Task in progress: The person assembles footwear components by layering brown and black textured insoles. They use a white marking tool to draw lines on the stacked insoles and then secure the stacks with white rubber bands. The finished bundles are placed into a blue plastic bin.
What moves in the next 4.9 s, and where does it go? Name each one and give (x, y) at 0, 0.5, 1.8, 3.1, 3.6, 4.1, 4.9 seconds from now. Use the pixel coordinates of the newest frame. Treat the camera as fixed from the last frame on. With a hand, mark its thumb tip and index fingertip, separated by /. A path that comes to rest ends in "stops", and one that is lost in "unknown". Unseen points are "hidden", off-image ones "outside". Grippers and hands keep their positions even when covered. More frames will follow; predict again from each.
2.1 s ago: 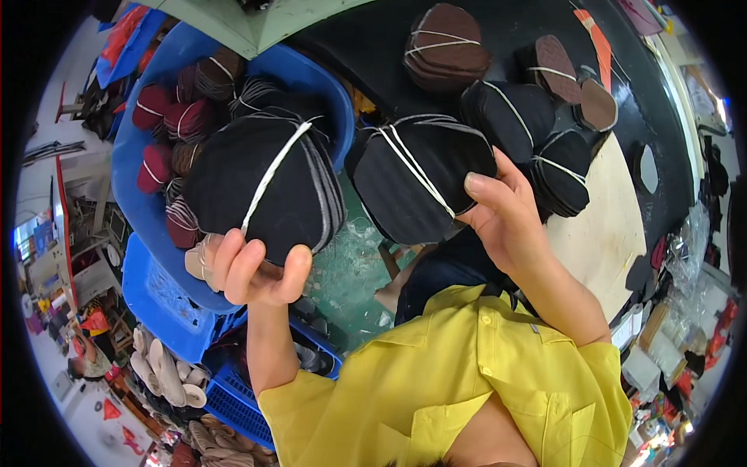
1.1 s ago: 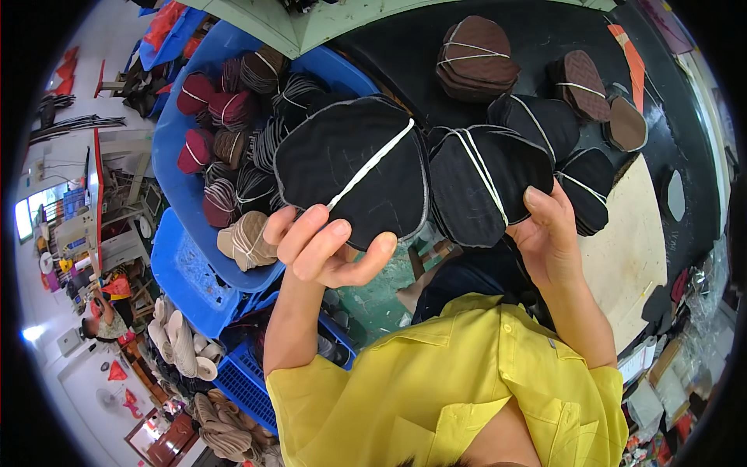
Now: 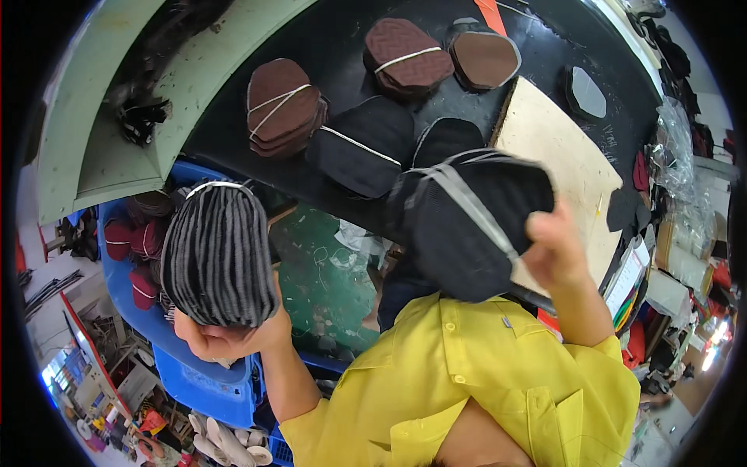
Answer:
black insole bundle with thick twisted white band: (219, 255) (238, 222) (595, 155) stops
black insole bundle with double white band: (476, 222) (540, 162) (536, 156) stops
black insole bundle with single white band: hidden hidden (207, 238) (237, 269) (285, 281) (516, 281) (634, 261)
left hand: (253, 267)/(178, 308) (254, 242)/(206, 282) (434, 215)/(446, 201) (220, 326)/(201, 276) (272, 345)/(258, 284) (389, 239)/(396, 217) (549, 201)/(527, 175)
right hand: (532, 219)/(507, 167) (556, 128)/(546, 119) (609, 141)/(601, 123) (260, 311)/(240, 221) (336, 323)/(322, 211) (545, 309)/(541, 221) (663, 276)/(648, 208)

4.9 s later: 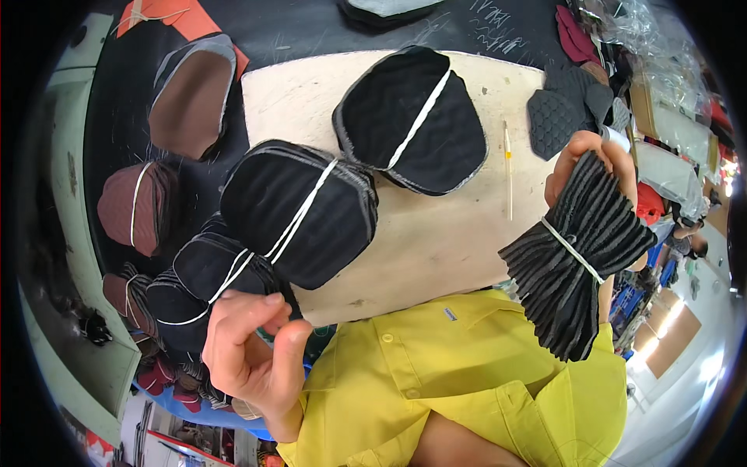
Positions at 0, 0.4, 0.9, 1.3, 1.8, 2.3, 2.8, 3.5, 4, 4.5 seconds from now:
black insole bundle with thick twisted white band: (412, 120) (412, 120) outside (91, 112) (85, 138) stops
black insole bundle with double white band: (299, 212) (299, 212) (299, 212) (299, 212) (299, 212) (299, 212) (299, 212) (324, 191) (344, 174) (286, 213)
reddish-brown textured insole bundle: (138, 207) (138, 207) (138, 207) (138, 207) (142, 199) (170, 101) (143, 130) stops
unbanded brown insole stack with gray edge: (191, 100) (191, 100) (191, 100) (191, 100) (193, 101) (243, 7) (249, 5) (256, 2) stops
black insole bundle with single white band: (578, 253) (566, 186) (586, 76) (146, 21) (124, 46) stops
left hand: (314, 316)/(269, 298) (379, 155)/(331, 53) (208, 10)/outside (78, 109)/(85, 99) (123, 204)/(108, 176) (152, 107)/(141, 103) (146, 324)/(131, 310) (254, 337)/(240, 351) (218, 324)/(184, 327) (236, 306)/(186, 320)
right hand: (638, 274)/(597, 135) (637, 185)/(566, 85) (644, 22)/outside (121, 11)/outside (196, 85)/(212, 24) outside (370, 238)/(314, 129) (374, 222)/(336, 188) (389, 211)/(352, 168) (302, 301)/(208, 282)

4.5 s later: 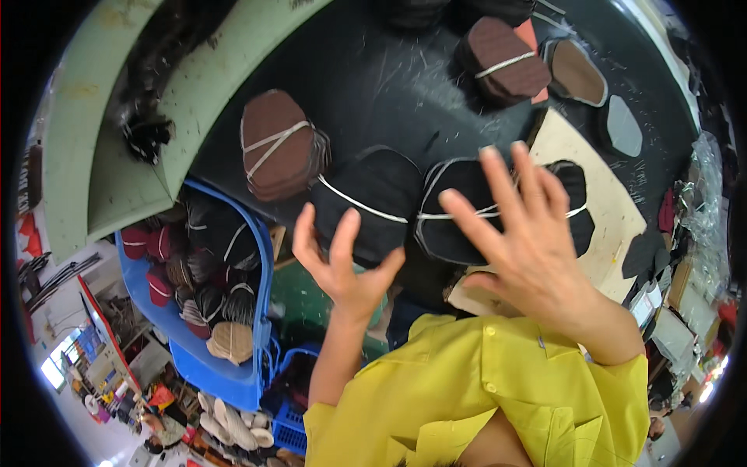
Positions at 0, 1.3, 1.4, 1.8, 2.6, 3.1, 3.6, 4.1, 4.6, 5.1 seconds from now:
black insole bundle with single white band: (366, 202) (342, 50) stops
brown insole bundle with crossed white band: (281, 145) (281, 145) (281, 145) (281, 145) (281, 145) (281, 145) (281, 145) (281, 145) (281, 145) (228, 137)
reddish-brown textured insole bundle: (504, 61) (504, 61) (504, 61) (504, 61) (504, 61) (504, 61) (504, 61) (504, 61) (517, 59) (582, 47)
black insole bundle with single white band: (233, 239) (224, 246) (219, 250) (250, 288) (446, 200) (451, 200) (427, 218) (432, 201) (439, 210) (439, 210)
black insole bundle with single white band: (239, 302) (239, 302) (239, 302) (240, 300) (240, 295) (212, 330) (303, 272) (339, 208) (331, 187) (331, 187)
left hand: (390, 240)/(353, 211) (231, 252)/(209, 255) (225, 258)/(209, 255) (241, 316)/(222, 269) (255, 299)/(226, 293) (243, 333)/(200, 363) (326, 288)/(273, 296) (358, 237)/(325, 219) (234, 180)/(225, 158) (230, 139)/(203, 134)
right hand: (483, 272)/(454, 200) (402, 232)/(362, 208) (396, 240)/(358, 220) (317, 299)/(298, 254) (459, 202)/(459, 160) (464, 200)/(462, 160) (437, 221)/(438, 169) (449, 200)/(446, 155) (522, 92)/(528, 38) (561, 85)/(585, 19)

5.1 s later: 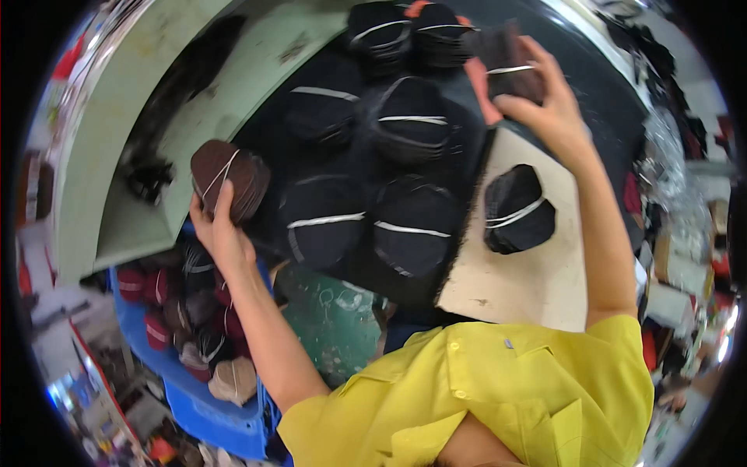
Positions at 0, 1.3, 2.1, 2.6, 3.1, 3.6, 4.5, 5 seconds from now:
black insole bundle with double white band: (518, 209) (518, 209) (518, 209) (518, 209) (518, 209) (588, 176) (570, 188) (570, 188)
brown insole bundle with crossed white band: (229, 181) (212, 198) stops
reddish-brown textured insole bundle: (509, 68) (235, 118) stops
black insole bundle with twisted double white band: (212, 344) (198, 356) (231, 351) (321, 327) (367, 288) (540, 215) (515, 190) (515, 190)
left hand: (231, 182)/(204, 180) (177, 380)/(185, 350) (199, 372)/(213, 330) (300, 355)/(297, 316) (361, 322)/(327, 275) (548, 237)/(488, 185) (495, 296)/(501, 285) (199, 285)/(176, 281)
right hand: (496, 103)/(511, 43) (237, 327)/(221, 308) (249, 364)/(240, 311) (406, 373)/(388, 307) (508, 256)/(540, 210) (574, 209)/(603, 170) (589, 188)/(605, 153) (529, 179)/(520, 143)

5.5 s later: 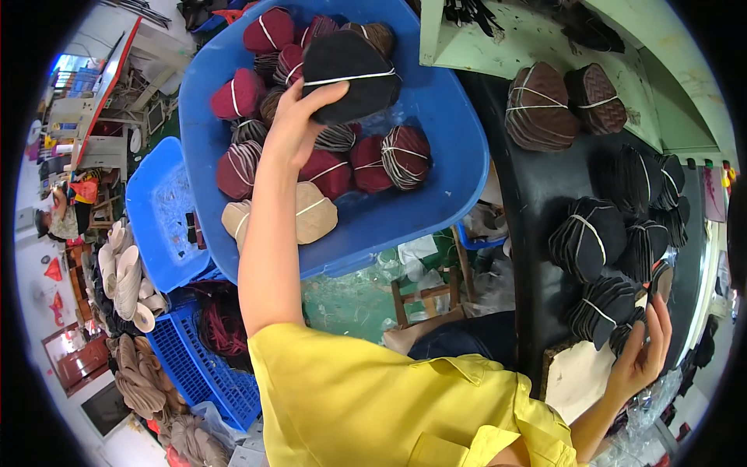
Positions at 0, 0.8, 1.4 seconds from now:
black insole bundle with double white band: (349, 77) (478, 229) (474, 252)
left hand: (345, 87)/(340, 71) (480, 337)/(413, 264) (449, 272)/(438, 209)
right hand: (641, 324)/(649, 304) (534, 248)/(515, 195) (530, 256)/(521, 193)

